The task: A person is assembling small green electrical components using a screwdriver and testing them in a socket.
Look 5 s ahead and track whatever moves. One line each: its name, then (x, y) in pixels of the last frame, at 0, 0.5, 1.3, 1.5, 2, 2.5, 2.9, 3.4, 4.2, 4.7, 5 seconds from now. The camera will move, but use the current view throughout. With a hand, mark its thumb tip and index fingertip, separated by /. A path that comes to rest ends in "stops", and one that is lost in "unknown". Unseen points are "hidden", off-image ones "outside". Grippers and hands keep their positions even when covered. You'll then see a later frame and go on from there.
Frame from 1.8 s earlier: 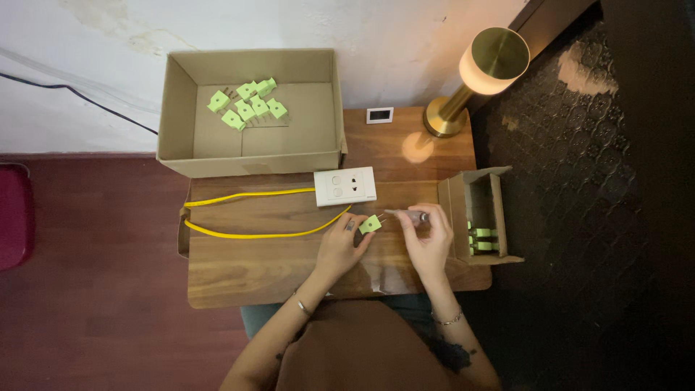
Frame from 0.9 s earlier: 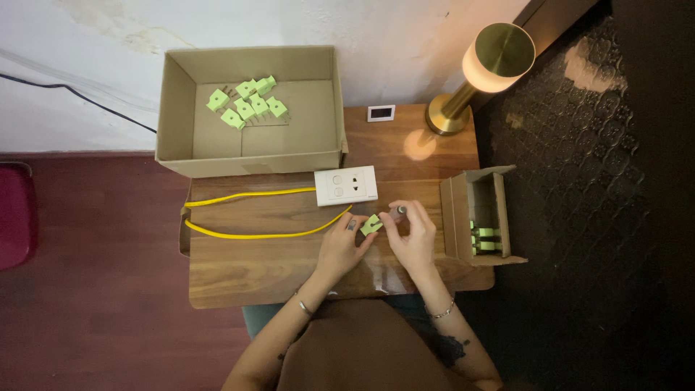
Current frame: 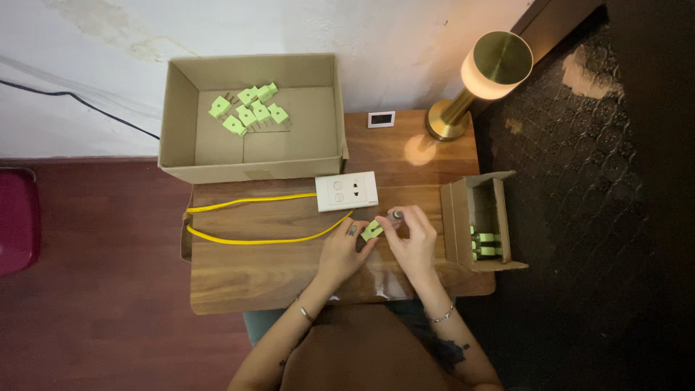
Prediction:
clear tester screwdriver: (394, 218) (386, 219) (390, 225) (388, 228) (385, 223) (383, 225) (380, 223) (382, 224) (380, 228) (379, 221) (386, 226)
right hand: (378, 218)/(389, 217) (371, 220)/(380, 218) (382, 229)/(378, 229) (393, 232)/(374, 224) (378, 226)/(381, 220) (373, 234)/(373, 213) (381, 226)/(371, 220) (373, 231)/(373, 220) (370, 235)/(372, 224) (375, 232)/(368, 210) (370, 234)/(373, 224)

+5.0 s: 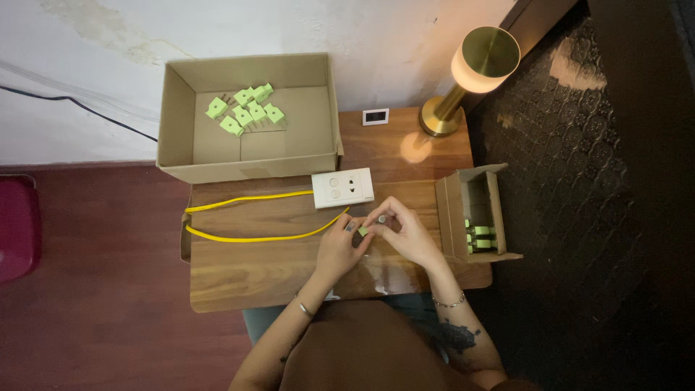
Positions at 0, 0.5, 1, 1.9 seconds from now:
right hand: (366, 228)/(369, 218) (374, 222)/(365, 204) (370, 226)/(368, 218) (377, 219)/(367, 213)

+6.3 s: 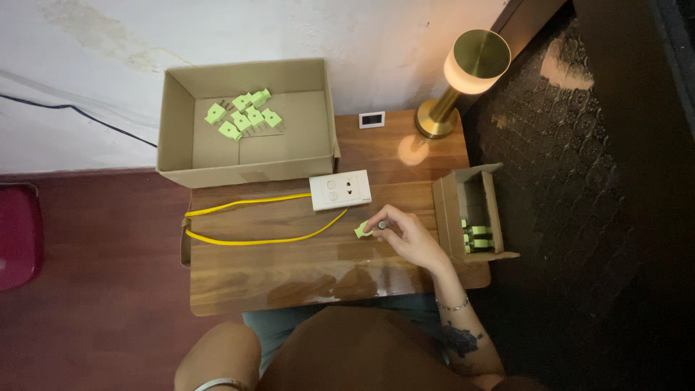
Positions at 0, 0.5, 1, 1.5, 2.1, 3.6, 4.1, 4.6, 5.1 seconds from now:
right hand: (372, 231)/(366, 225) (372, 232)/(365, 226) (375, 228)/(373, 222) (372, 225)/(365, 218) (363, 230)/(364, 221) (361, 237)/(363, 226) (367, 230)/(362, 211) (362, 231)/(366, 220) (362, 234)/(360, 212)

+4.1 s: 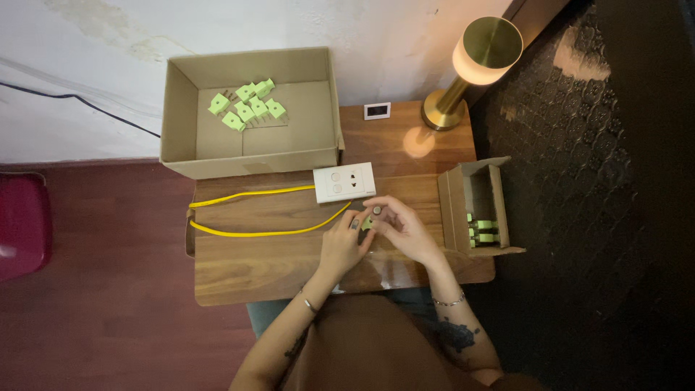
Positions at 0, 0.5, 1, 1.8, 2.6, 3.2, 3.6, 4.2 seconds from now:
clear tester screwdriver: (376, 212) (381, 215) (376, 214) (378, 218) (379, 212) (409, 203) (413, 189) (412, 186)
right hand: (373, 222)/(367, 202) (368, 222)/(372, 211) (368, 225)/(365, 203) (371, 222)/(368, 215) (373, 218)/(372, 206) (405, 206)/(408, 198) (411, 202)/(413, 202) (395, 213)/(395, 207)

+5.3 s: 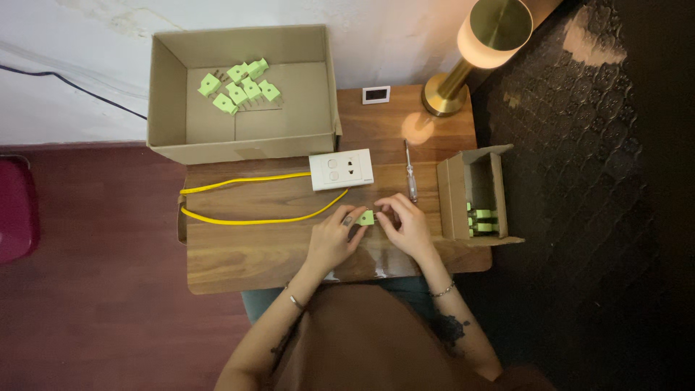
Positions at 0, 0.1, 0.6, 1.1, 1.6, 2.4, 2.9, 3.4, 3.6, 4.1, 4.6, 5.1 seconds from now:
green plug cover: (366, 217) (366, 218) (364, 217) (365, 218) (375, 205) (373, 202) (373, 204) (372, 204) (373, 202) (377, 196) stops
right hand: (377, 215)/(376, 205) (374, 220)/(372, 205) (370, 228)/(370, 210) (371, 229)/(370, 211) (382, 216)/(381, 197) (382, 207)/(374, 198) (383, 208)/(373, 201) (382, 208)/(373, 201) (382, 207)/(375, 200) (387, 204)/(383, 199) (387, 208)/(382, 204) (385, 214)/(382, 213)

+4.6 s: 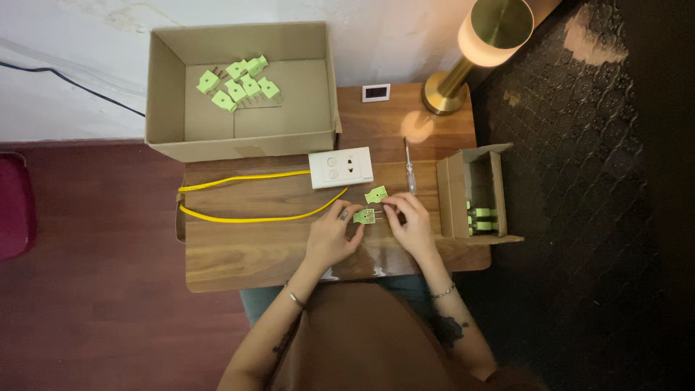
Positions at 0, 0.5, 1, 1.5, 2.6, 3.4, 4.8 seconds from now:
left hand: (362, 230)/(362, 211) (363, 229)/(363, 212) (363, 230)/(364, 213) (363, 230)/(365, 212) (363, 229)/(364, 212) (363, 230)/(364, 213) (350, 224)/(350, 223)
right hand: (386, 206)/(381, 202) (384, 212)/(381, 211) (385, 213)/(384, 213) (391, 206)/(391, 206) (379, 222)/(379, 219) (383, 214)/(382, 210) (370, 226)/(372, 211)

